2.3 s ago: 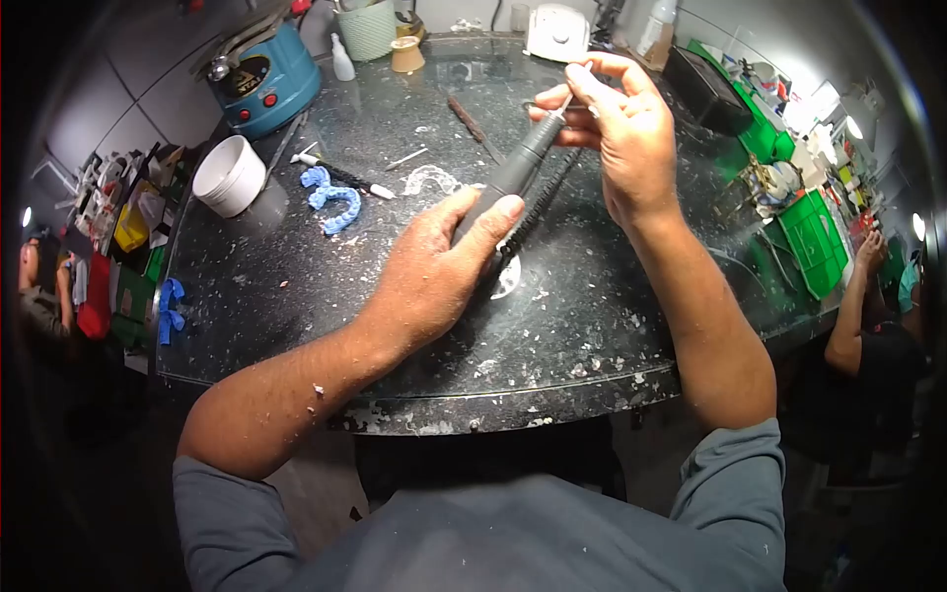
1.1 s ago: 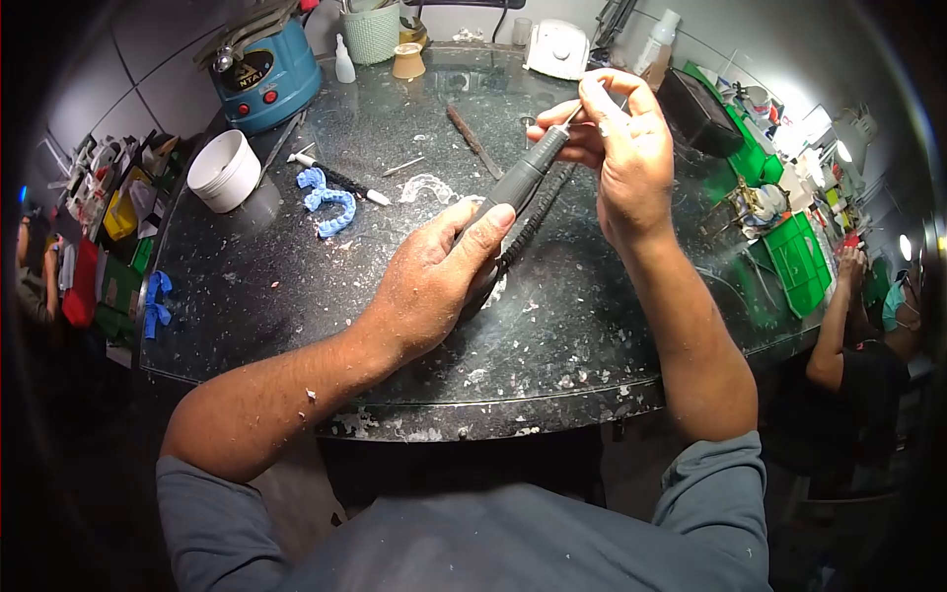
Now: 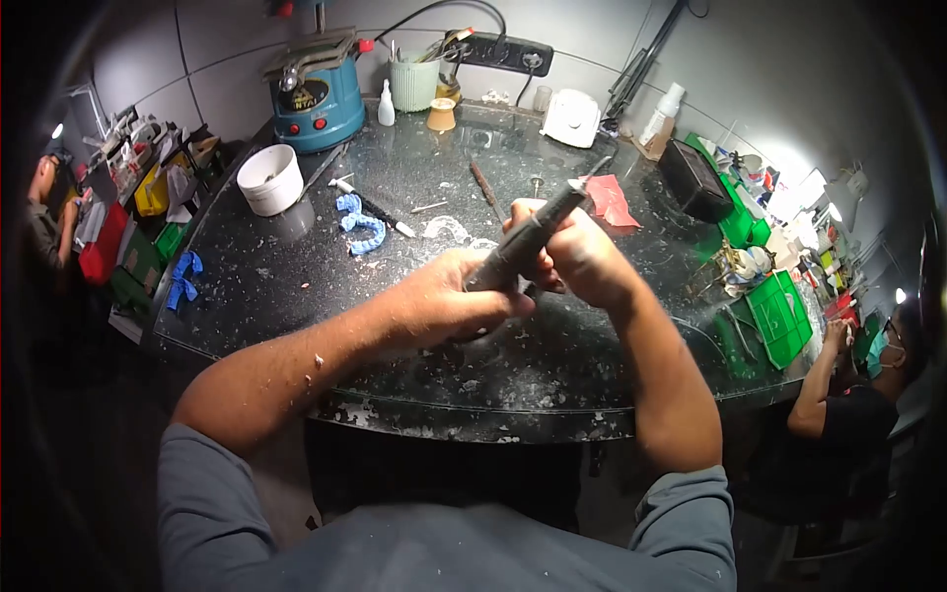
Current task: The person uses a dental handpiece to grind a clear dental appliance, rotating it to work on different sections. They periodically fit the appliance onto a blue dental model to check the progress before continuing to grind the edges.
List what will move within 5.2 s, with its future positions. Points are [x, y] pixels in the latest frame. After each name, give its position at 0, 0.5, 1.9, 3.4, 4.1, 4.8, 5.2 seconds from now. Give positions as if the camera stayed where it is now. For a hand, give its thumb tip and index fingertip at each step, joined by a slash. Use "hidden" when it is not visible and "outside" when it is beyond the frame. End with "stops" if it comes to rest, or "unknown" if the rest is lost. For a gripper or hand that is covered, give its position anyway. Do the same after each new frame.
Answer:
grey dental handpiece: [525, 241] [518, 242] [602, 215] [622, 219] [598, 223] [585, 251] [610, 242]
clear dental aligner: [482, 244] [482, 244] [482, 244] [482, 244] [482, 244] [497, 221] [508, 206]
left hand: [525, 310]/[535, 295] [496, 292]/[558, 228] outside [460, 237]/[466, 222] [462, 223]/[459, 212] [482, 231]/[488, 211] [486, 230]/[486, 206]
right hand: [527, 207]/[537, 253] [521, 246]/[561, 275] [545, 194]/[539, 185] [561, 192]/[559, 184] [536, 204]/[538, 197] [516, 228]/[524, 191] [550, 210]/[545, 186]

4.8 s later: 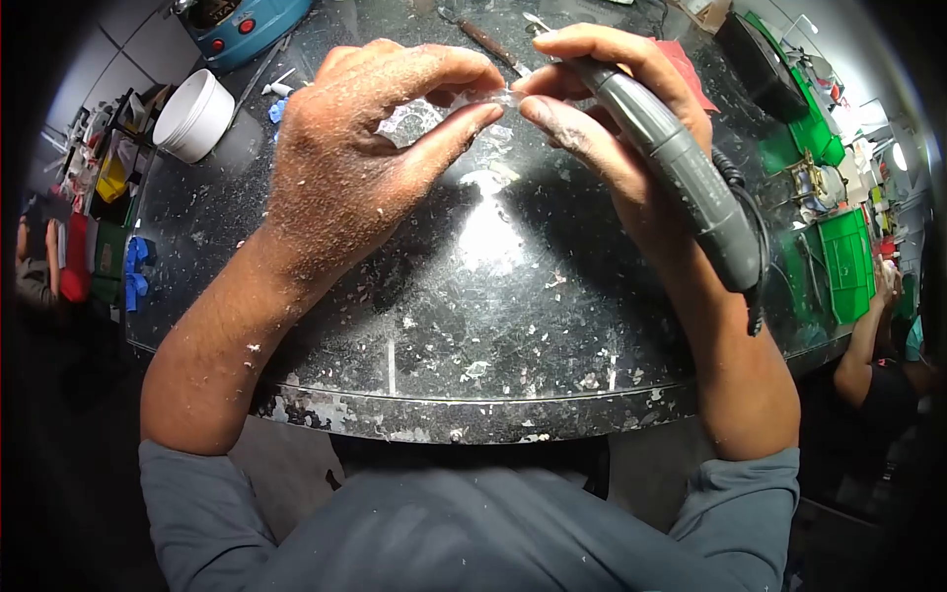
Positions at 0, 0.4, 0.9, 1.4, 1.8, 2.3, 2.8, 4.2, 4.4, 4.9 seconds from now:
grey dental handpiece: [673, 160] [713, 147] [723, 188] [743, 183] [732, 167] [744, 172] [753, 167] [748, 171] [750, 175] [761, 183]
clear dental aligner: [500, 98] [518, 68] [514, 42] [509, 58] [508, 62] [515, 61] [515, 68] [518, 80] [520, 81] [528, 81]
left hand: [473, 118]/[481, 81] [479, 115]/[476, 73] [463, 91]/[464, 48] [478, 102]/[468, 70] [467, 97]/[467, 65] [470, 95]/[479, 65] [479, 100]/[483, 64] [489, 121]/[494, 84] [490, 119]/[493, 85] [482, 111]/[491, 74]
right hand: [537, 109]/[549, 39] [601, 76]/[589, 34] [602, 88]/[612, 37] [652, 68]/[619, 45] [652, 74]/[623, 50] [651, 70]/[624, 45] [604, 84]/[631, 89] [584, 99]/[590, 95] [584, 114]/[593, 102] [604, 74]/[601, 52]

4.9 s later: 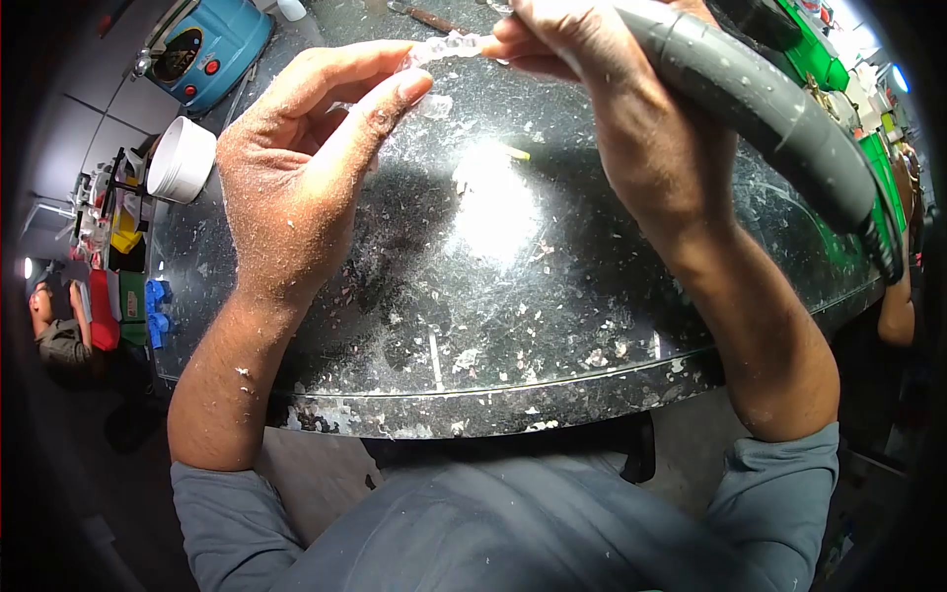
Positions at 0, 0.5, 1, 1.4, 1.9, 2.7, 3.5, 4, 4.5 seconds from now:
grey dental handpiece: [740, 89] [707, 60] [698, 49] [736, 45] [734, 68] [730, 67] [727, 67] [702, 88] [760, 73]
clear dental aligner: [447, 47] [456, 51] [437, 52] [429, 33] [438, 41] [442, 45] [441, 47] [436, 63] [442, 31]
right hand: [502, 11]/outside [494, 4]/outside [481, 20]/outside outside [495, 38]/[511, 20] [481, 50]/[492, 36] [464, 60]/[479, 23] [458, 53]/outside outside

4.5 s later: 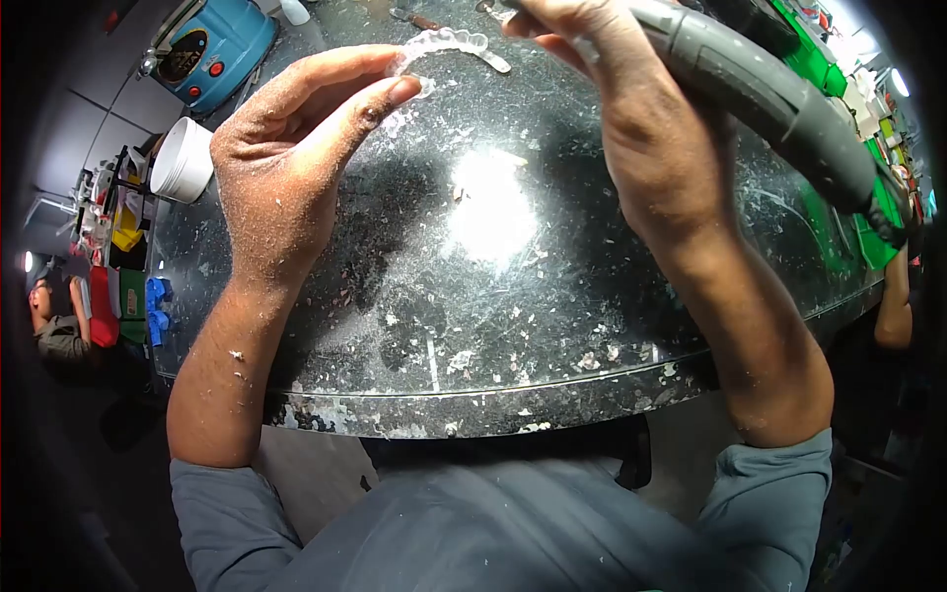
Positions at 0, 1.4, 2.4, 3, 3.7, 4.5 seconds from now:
grey dental handpiece: [747, 81] [729, 78] [728, 82] [691, 70] [742, 63] [734, 72]
clear dental aligner: [441, 41] [444, 55] [443, 59] [428, 70] [427, 52] [432, 66]
left hand: [390, 92]/[391, 57] [394, 100]/[396, 63] [401, 103]/[405, 68] [405, 99]/[404, 46] [386, 100]/[377, 48] [391, 113]/[388, 60]
right hand: [498, 3]/outside [494, 59]/[508, 14] [485, 57]/outside [454, 42]/outside [530, 7]/outside [520, 21]/outside

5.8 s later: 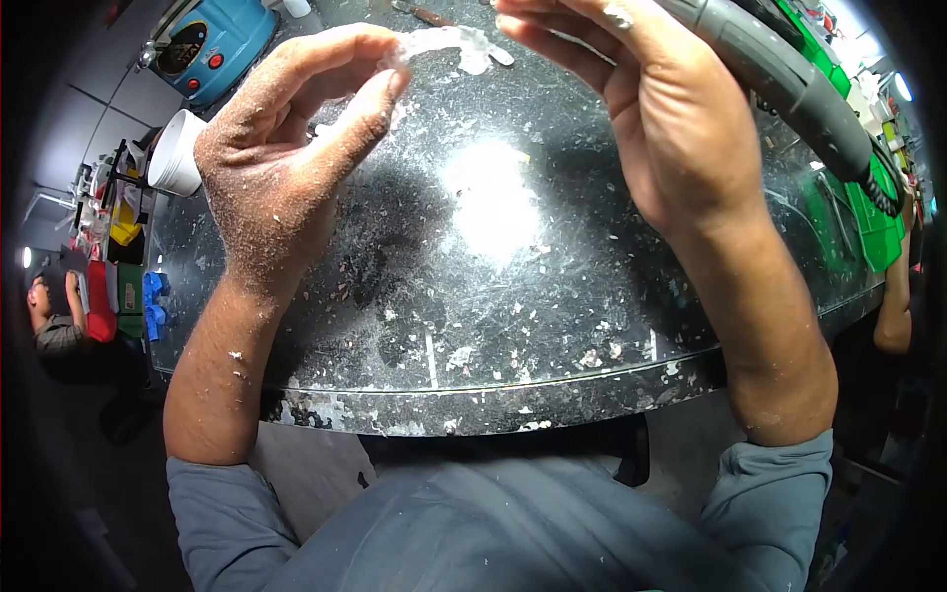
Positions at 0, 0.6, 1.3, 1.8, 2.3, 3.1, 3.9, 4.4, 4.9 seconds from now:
grey dental handpiece: [769, 71] [756, 68] [754, 66] [742, 65] [737, 67] [767, 62] [747, 67] stops
clear dental aligner: [441, 40] [428, 39] [427, 41] [426, 51] [428, 56] [443, 38] [429, 46] [432, 47] [434, 54]
right hand: outside outside outside outside outside outside [505, 3]/outside [504, 13]/outside [503, 17]/outside

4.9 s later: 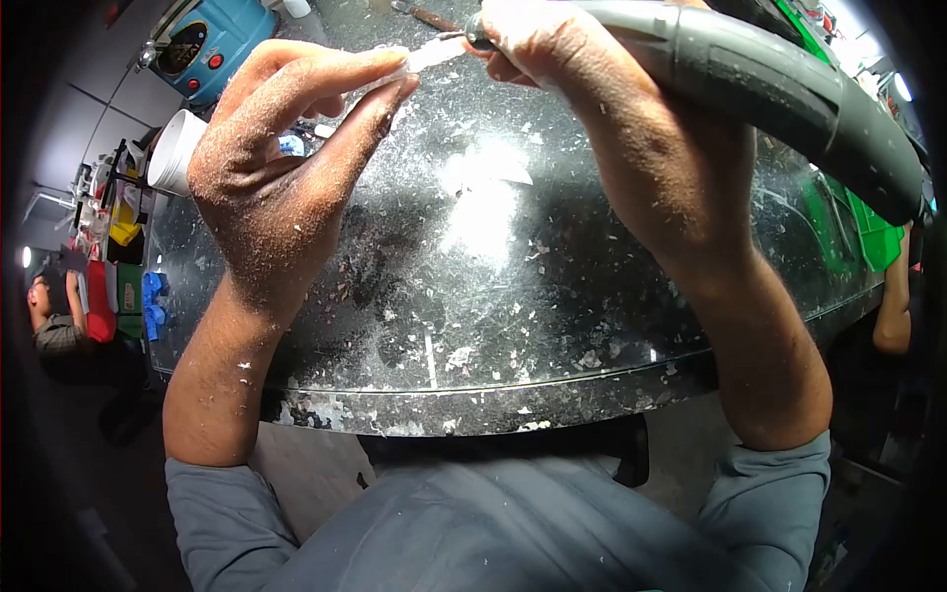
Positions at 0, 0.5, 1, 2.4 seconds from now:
grey dental handpiece: [740, 65] [737, 67] [711, 56] [744, 57]

